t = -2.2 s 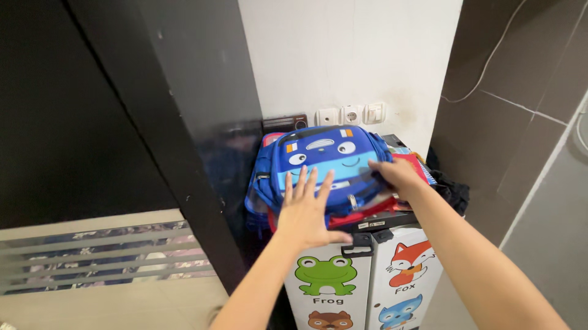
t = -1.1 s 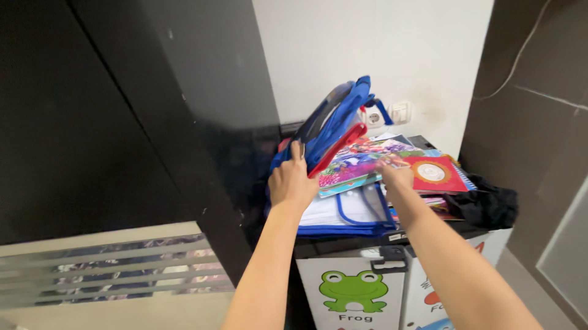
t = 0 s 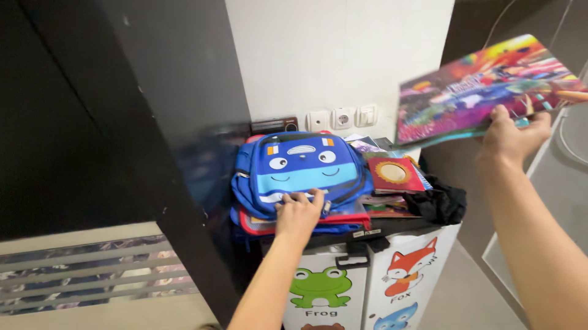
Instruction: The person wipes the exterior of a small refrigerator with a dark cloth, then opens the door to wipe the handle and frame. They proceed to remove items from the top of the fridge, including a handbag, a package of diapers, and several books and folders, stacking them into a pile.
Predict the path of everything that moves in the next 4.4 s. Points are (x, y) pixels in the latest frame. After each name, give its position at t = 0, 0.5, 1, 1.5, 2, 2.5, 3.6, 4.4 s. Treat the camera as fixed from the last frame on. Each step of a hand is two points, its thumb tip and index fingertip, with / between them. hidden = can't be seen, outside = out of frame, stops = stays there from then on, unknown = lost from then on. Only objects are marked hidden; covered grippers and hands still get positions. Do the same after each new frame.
blue cartoon backpack: (301, 172) (295, 182) (297, 185) (297, 185) (299, 180) (299, 165) (304, 145) (306, 136)
red-edged zip folder: (317, 220) (313, 219) (313, 219) (313, 219) (312, 209) (318, 184) (321, 155) (319, 143)
blue-edged white zip folder: (308, 230) (308, 230) (308, 230) (308, 230) (311, 210) (310, 189) (310, 165) (313, 159)
colorful thin drawing books: (487, 93) (302, 159) (302, 158) (299, 155) (299, 155) (298, 143) (311, 130) (311, 126)
yellow and pink children's book: hidden hidden hidden hidden hidden (290, 213) (291, 205) (472, 189)
left hand: (308, 203)/(310, 190) (302, 202)/(301, 190) (303, 205)/(301, 186) (301, 228)/(303, 182) (299, 212)/(299, 176) (290, 190)/(292, 170) (303, 175)/(294, 150) (301, 166)/(290, 144)
right hand: (492, 110)/(517, 100) (325, 168)/(339, 151) (348, 163)/(355, 169) (361, 169)/(356, 176) (351, 176)/(350, 178) (368, 190)/(360, 191) (305, 209)/(307, 207) (532, 215)/(516, 220)

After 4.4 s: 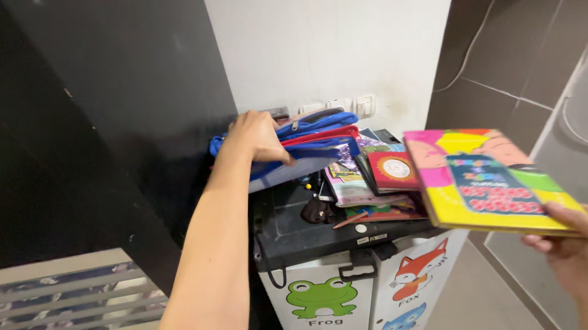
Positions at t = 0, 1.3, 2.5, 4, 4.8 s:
blue cartoon backpack: (292, 129) (294, 186) (303, 196) stops
red-edged zip folder: (308, 138) (305, 222) (307, 229) stops
blue-edged white zip folder: (299, 163) (301, 232) (307, 243) stops
colorful thin drawing books: (299, 117) (312, 151) stops
yellow and pink children's book: (487, 182) (269, 145) (267, 154) stops
red book with spiral notebook: (395, 170) (395, 170) (397, 166) (352, 111) (264, 154)
left hand: (288, 166)/(275, 140) (302, 235)/(290, 194) (317, 248)/(291, 175) (315, 252)/(283, 175) (310, 187)/(276, 163)
right hand: (555, 208)/(535, 212) (292, 158)/(295, 160) (394, 185)/(420, 179) (364, 116)/(388, 111) (291, 163)/(307, 160)

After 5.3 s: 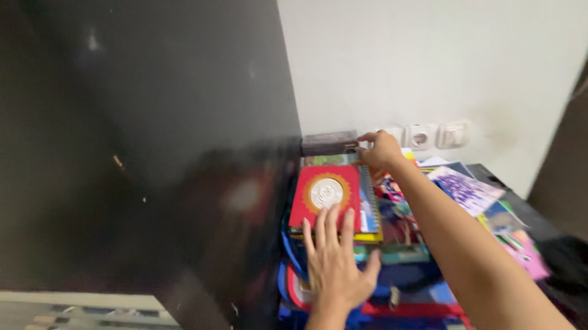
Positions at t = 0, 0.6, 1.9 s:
right hand: (357, 150)/(362, 140) (341, 168)/(352, 134) (348, 165)/(351, 139)

